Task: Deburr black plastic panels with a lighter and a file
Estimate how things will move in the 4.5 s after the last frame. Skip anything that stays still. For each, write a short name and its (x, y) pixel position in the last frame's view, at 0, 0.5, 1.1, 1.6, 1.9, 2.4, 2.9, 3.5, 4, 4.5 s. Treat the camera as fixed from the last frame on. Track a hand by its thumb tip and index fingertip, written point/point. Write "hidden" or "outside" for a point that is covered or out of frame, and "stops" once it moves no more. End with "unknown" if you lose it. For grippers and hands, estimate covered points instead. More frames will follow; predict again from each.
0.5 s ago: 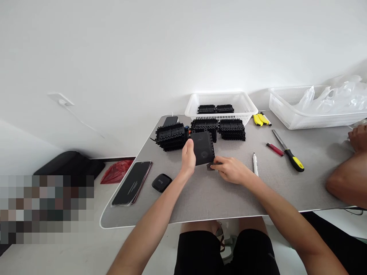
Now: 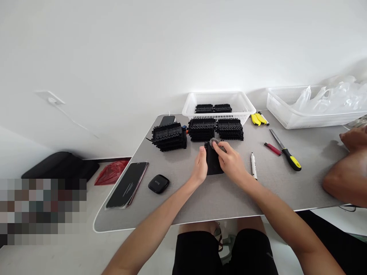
black plastic panel: (214, 157) (203, 149) (213, 159) (214, 158) (213, 155) (204, 149) (201, 142) (220, 148) (210, 146) (211, 147)
gray cloth: (214, 143) (203, 165) (209, 147) (215, 142) (219, 139) (213, 149) (219, 159) (240, 157) (227, 137) (224, 140)
left hand: (201, 146)/(213, 146) (182, 140)/(198, 137) (200, 146)/(212, 145) (200, 147)/(214, 146) (199, 147)/(212, 144) (186, 142)/(200, 140) (201, 143)/(197, 134) (205, 146)/(209, 142) (212, 151)/(208, 148) (214, 153)/(211, 148)
right hand: (221, 153)/(210, 144) (213, 168)/(202, 169) (218, 155)/(205, 150) (223, 151)/(210, 143) (225, 148)/(212, 138) (220, 155)/(208, 149) (224, 147)/(221, 140) (231, 142)/(230, 140) (230, 143)/(225, 135) (227, 148)/(219, 139)

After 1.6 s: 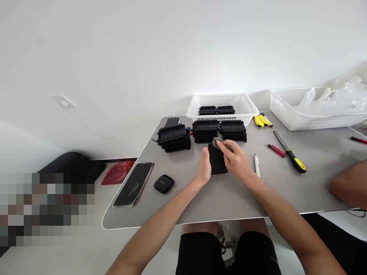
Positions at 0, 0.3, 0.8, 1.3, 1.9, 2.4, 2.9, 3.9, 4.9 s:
black plastic panel: (217, 159) (216, 156) (207, 150) (205, 143) (224, 149) (214, 147) (215, 148) (214, 149) (221, 157)
gray cloth: (219, 143) (222, 140) (216, 150) (222, 160) (243, 158) (231, 138) (227, 141) (228, 144) (271, 149)
left hand: (204, 148)/(217, 147) (203, 148)/(215, 146) (190, 143)/(204, 142) (205, 144)/(201, 136) (209, 147)/(212, 144) (215, 152)/(211, 149) (218, 154)/(214, 149) (215, 153)/(213, 151) (212, 157)/(212, 164)
right hand: (227, 152)/(214, 144) (228, 149)/(216, 139) (223, 156)/(212, 150) (227, 148)/(224, 141) (235, 143)/(233, 142) (234, 144)/(228, 136) (230, 149)/(222, 140) (232, 151)/(223, 145) (273, 149)/(274, 150)

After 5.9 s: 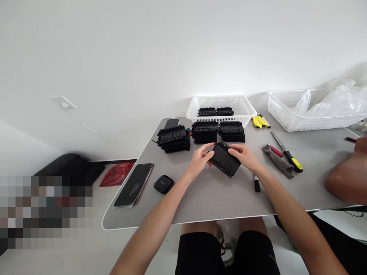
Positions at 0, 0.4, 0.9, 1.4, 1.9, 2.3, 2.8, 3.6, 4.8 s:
black plastic panel: (225, 159) (218, 145) (222, 142) (220, 150) stops
white marker with black cap: (256, 175) (256, 175) (256, 175) (256, 175) (256, 175) (256, 175) (254, 173) (248, 145) (237, 152)
left hand: (215, 151)/(216, 145) (215, 151)/(205, 144) (227, 159)/(221, 151) (214, 156)/(214, 146) stops
right hand: (228, 150)/(225, 150) (228, 148)/(229, 144) (229, 148)/(233, 148) (229, 149)/(232, 149) (229, 153)/(235, 153) (233, 147)/(236, 151) (250, 167)/(251, 161) (233, 149)/(229, 153) (223, 160)/(225, 164)

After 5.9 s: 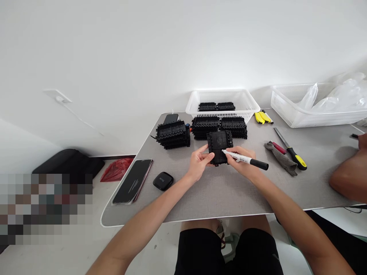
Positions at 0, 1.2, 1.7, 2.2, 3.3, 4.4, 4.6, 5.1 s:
black plastic panel: (220, 147) (228, 154) (229, 155) (229, 155) (221, 150) (227, 105) (226, 87) (225, 113)
white marker with black cap: (245, 159) (251, 159) (251, 159) (253, 159) (255, 157) (258, 166) stops
left hand: (216, 154)/(214, 144) (223, 161)/(221, 148) (224, 162)/(223, 149) (223, 161)/(223, 150) (214, 151)/(212, 142) (211, 91)/(210, 92) (214, 79)/(212, 79) (224, 104)/(217, 108)
right hand: (227, 155)/(226, 155) (235, 150)/(232, 144) (235, 149)/(232, 143) (238, 149)/(236, 142) (257, 162)/(250, 159) (244, 92)/(243, 105) (239, 79)/(238, 87) (235, 111)/(236, 110)

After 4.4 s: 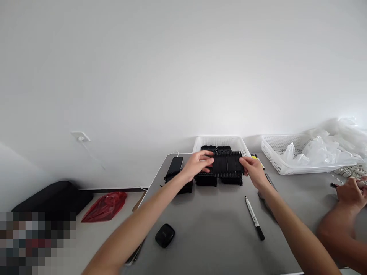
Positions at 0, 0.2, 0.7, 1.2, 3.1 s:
black plastic panel: (227, 163) (226, 142) (225, 154) (224, 158) (227, 155)
left hand: (216, 159)/(214, 154) (217, 140)/(215, 137) (224, 149)/(218, 150) (224, 146)/(217, 152) (161, 261)/(164, 255)
right hand: (239, 159)/(239, 165) (236, 139)/(235, 143) (233, 154)/(234, 153) (230, 157)/(231, 155) (355, 176)/(358, 178)

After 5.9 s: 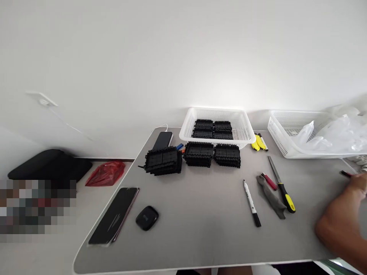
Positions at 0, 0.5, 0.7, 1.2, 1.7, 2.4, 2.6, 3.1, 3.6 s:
black plastic panel: (199, 150) (199, 150) (199, 150) (201, 149) (205, 159) (217, 180) stops
red lighter: (270, 181) (270, 181) (270, 181) (270, 181) (270, 181) (270, 181) (270, 181) (266, 175) (242, 170)

